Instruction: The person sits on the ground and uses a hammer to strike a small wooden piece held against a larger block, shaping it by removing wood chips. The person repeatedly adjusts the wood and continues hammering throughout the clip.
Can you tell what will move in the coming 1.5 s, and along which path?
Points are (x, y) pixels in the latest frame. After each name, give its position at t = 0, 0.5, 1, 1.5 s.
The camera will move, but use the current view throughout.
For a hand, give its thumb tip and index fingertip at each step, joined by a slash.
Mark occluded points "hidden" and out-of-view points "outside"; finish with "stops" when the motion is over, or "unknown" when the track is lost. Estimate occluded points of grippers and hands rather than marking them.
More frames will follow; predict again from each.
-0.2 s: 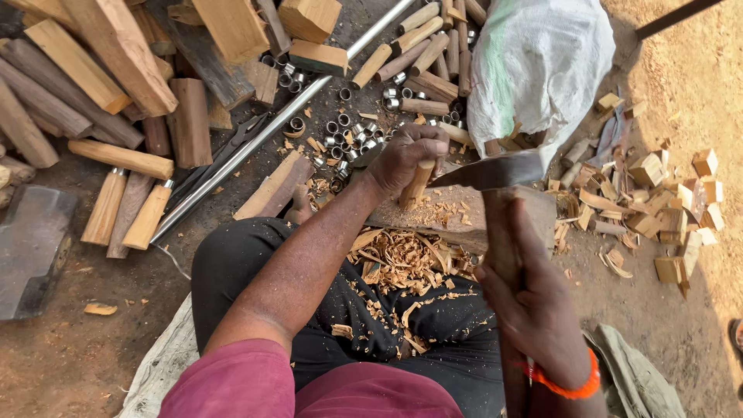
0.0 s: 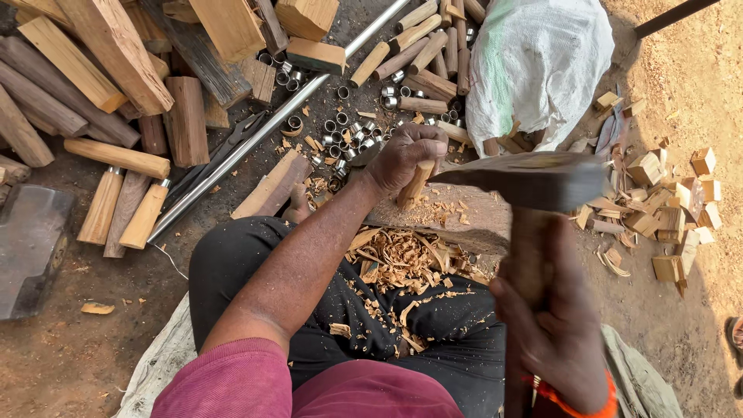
adze-like hammer with wooden handle: (533, 226) (507, 215) (467, 205) (463, 207)
right hand: (488, 281)/(546, 210) (476, 273)/(516, 204) (466, 274)/(506, 207) (470, 278)/(510, 210)

